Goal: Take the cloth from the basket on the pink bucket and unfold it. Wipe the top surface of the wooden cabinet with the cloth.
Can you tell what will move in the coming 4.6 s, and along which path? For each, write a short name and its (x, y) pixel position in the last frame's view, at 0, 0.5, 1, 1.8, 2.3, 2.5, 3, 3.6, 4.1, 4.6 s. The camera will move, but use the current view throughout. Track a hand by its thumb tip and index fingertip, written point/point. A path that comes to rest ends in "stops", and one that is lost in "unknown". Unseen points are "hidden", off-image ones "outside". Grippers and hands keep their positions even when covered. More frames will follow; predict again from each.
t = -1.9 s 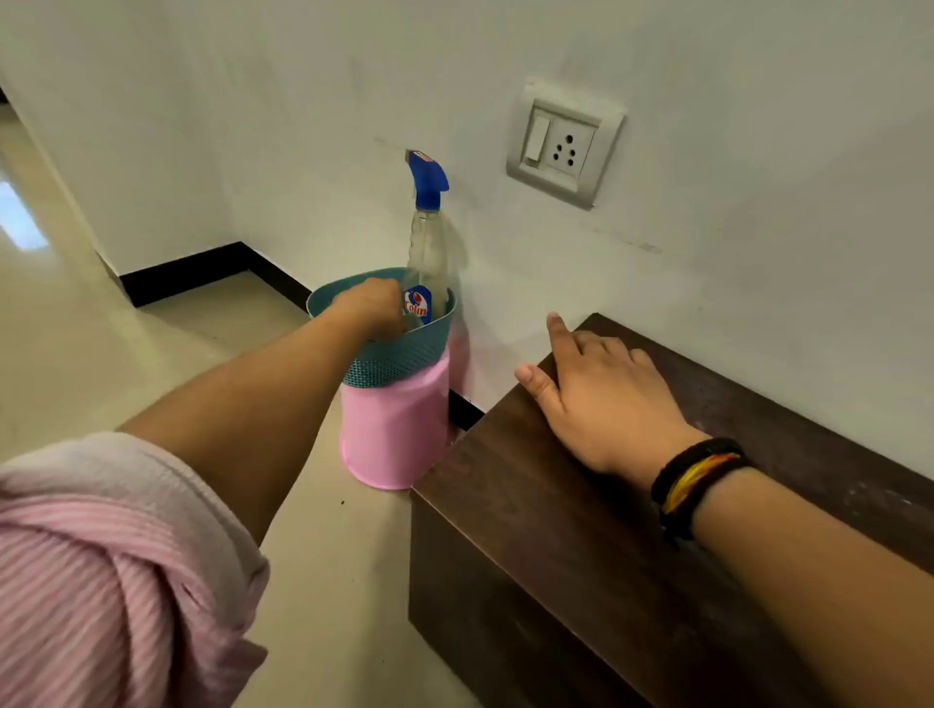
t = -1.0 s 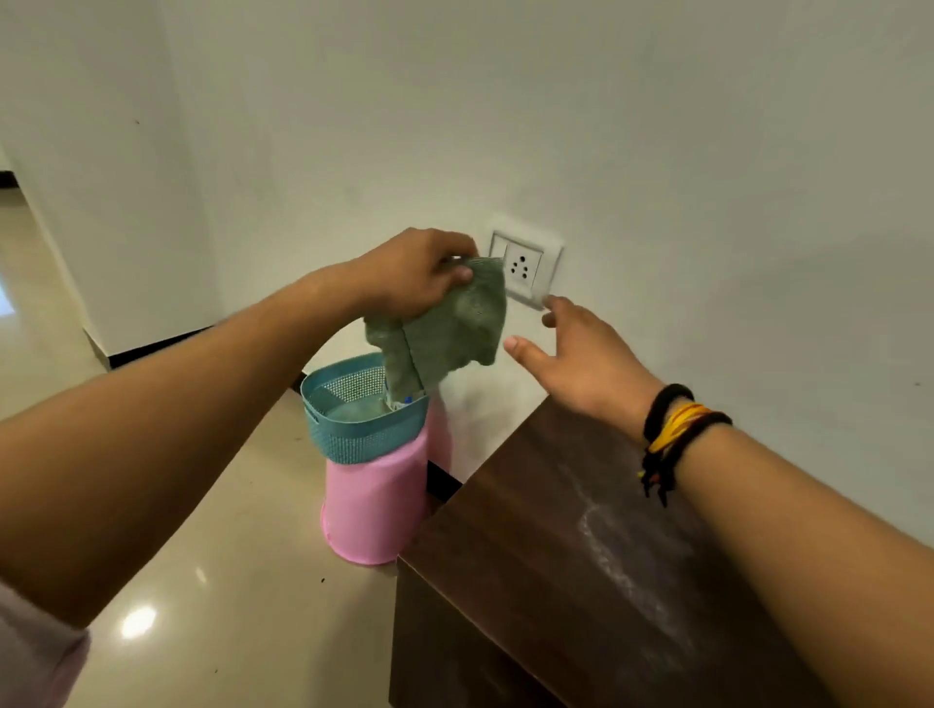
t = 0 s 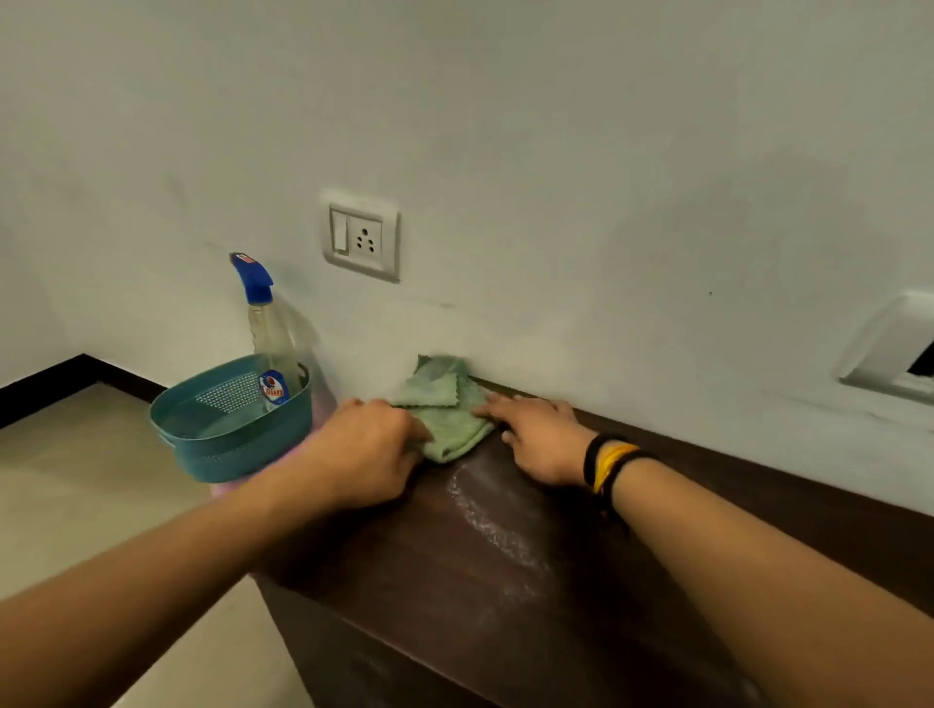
green cleaning cloth: (442, 407) (452, 394) (427, 463) (487, 456) (371, 483) (464, 484) (381, 515) (438, 474) (502, 523) (483, 439)
left hand: (428, 450)/(432, 437) (484, 398)/(486, 370) (470, 468)/(466, 424) (522, 460)/(523, 423) (401, 463)/(396, 425) (504, 493)/(505, 443) (431, 508)/(423, 453) (486, 476)/(481, 430) (551, 539)/(553, 481) (519, 438)/(519, 404)
right hand: (502, 432)/(476, 408) (528, 437)/(543, 399) (557, 452)/(559, 413) (565, 474)/(565, 431) (551, 483)/(548, 439) (586, 453)/(588, 411) (585, 475)/(596, 428) (600, 478)/(611, 431) (614, 476)/(606, 433) (626, 513)/(621, 450)

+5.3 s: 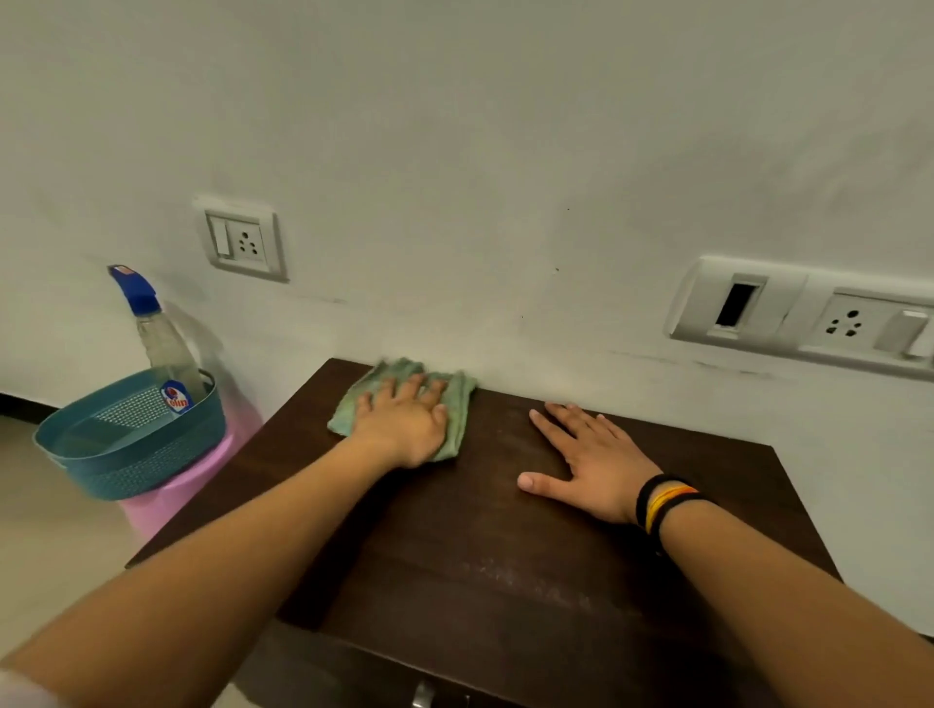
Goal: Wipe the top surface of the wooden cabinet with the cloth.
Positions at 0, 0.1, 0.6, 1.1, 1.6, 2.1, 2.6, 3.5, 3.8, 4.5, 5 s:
green cleaning cloth: (406, 409) (417, 446) (452, 432) (455, 560) (484, 490) (494, 570) (550, 514) (561, 501) (551, 476) (656, 498) (743, 559)
left hand: (441, 403)/(435, 376) (466, 444)/(459, 408) (488, 428)/(491, 397) (506, 572)/(508, 504) (528, 495)/(537, 452) (551, 589)/(548, 520) (596, 515)/(597, 471) (615, 506)/(609, 457) (609, 479)/(594, 437) (723, 508)/(703, 458) (839, 590)/(821, 530)
right hand: (522, 476)/(532, 410) (522, 473)/(531, 408) (529, 448)/(532, 406) (551, 453)/(546, 423) (569, 460)/(548, 427) (651, 550)/(632, 458) (701, 563)/(685, 464) (769, 510)/(711, 480) (793, 503)/(725, 474) (847, 485)/(771, 456) (858, 479)/(774, 454)

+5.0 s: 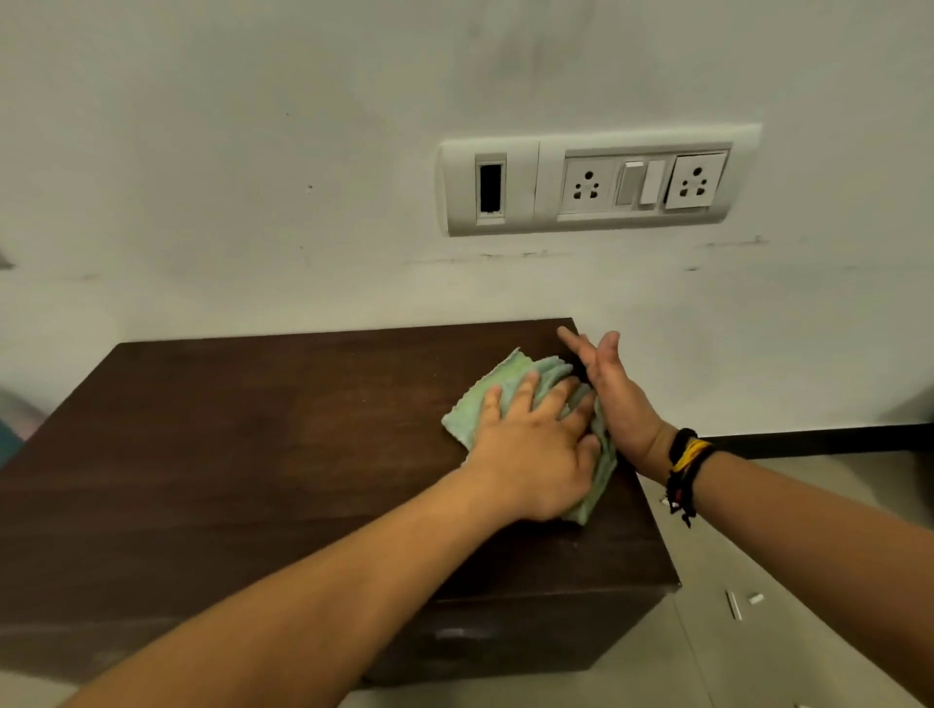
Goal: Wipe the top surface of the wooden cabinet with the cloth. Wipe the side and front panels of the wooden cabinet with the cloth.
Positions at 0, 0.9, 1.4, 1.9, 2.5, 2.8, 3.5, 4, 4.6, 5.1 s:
green cleaning cloth: (533, 429) (310, 549) (215, 550) (187, 551) (564, 497) (561, 504) (240, 559) outside (34, 666) (69, 683)
left hand: (598, 432)/(593, 385) (368, 562)/(387, 480) (246, 562)/(282, 484) (247, 549)/(261, 465) (659, 533)/(625, 453) (662, 551)/(618, 465) (293, 619)/(286, 520) outside (54, 651)/outside (66, 694)/(45, 695)
right hand: (612, 333)/(561, 329) (555, 363)/(540, 351) (543, 379)/(542, 355) (543, 359)/(530, 347) (566, 365)/(553, 353) (548, 388)/(543, 360) (371, 519)/(388, 445) (83, 639)/(85, 541) (76, 648)/(64, 547) (77, 656)/(57, 557)

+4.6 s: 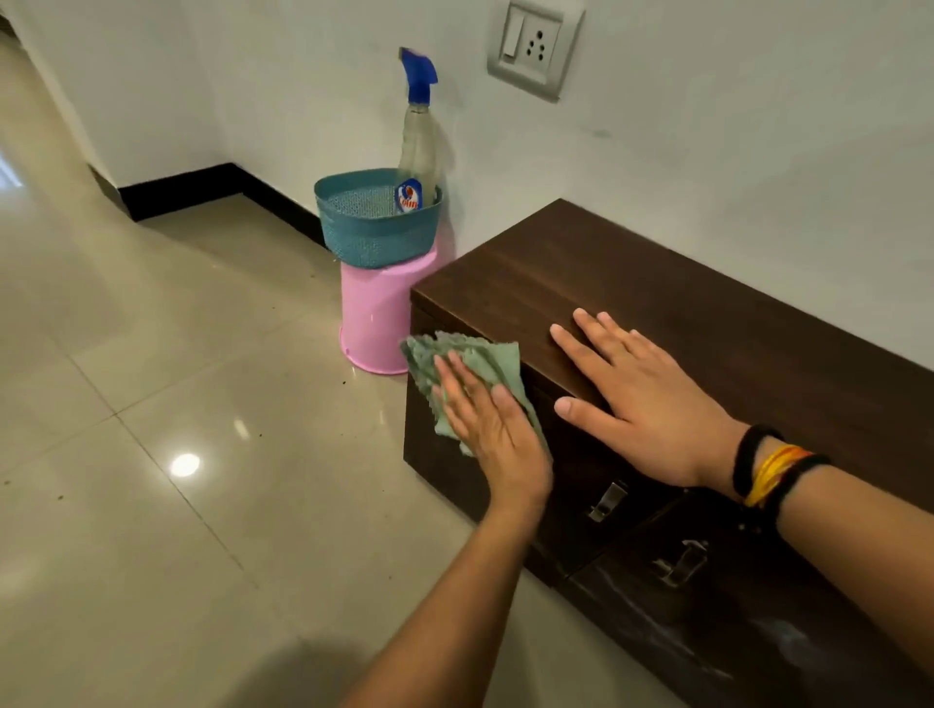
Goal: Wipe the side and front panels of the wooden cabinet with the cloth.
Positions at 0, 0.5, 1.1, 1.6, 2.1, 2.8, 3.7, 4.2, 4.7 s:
green cleaning cloth: (473, 387) (420, 412) (465, 447) (465, 458) (457, 490) (506, 373) (586, 529) (622, 599) (804, 609)
left hand: (491, 386)/(447, 353) (423, 417)/(401, 408) (480, 449)/(450, 431) (472, 461)/(443, 445) (447, 486)/(440, 491) (543, 404)/(493, 356) unknown
right hand: (560, 397)/(556, 322) (545, 403)/(543, 326) (547, 397)/(543, 317) (545, 393)/(544, 321) (547, 399)/(545, 323) (575, 365)/(551, 325) (652, 444)/(618, 387) (923, 603)/(854, 516) (911, 585)/(860, 518)

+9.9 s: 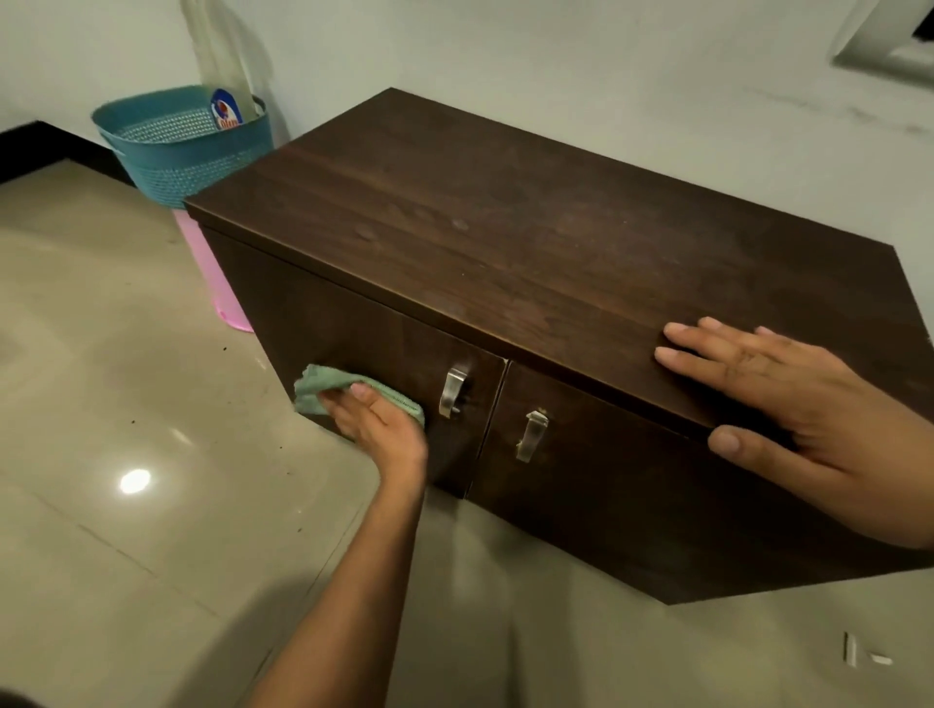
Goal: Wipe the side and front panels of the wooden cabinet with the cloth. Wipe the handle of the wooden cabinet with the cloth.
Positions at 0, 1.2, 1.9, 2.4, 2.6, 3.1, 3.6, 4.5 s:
green cleaning cloth: hidden (434, 415) (446, 424) (442, 412) (443, 418) (456, 410) (456, 430) (448, 435)

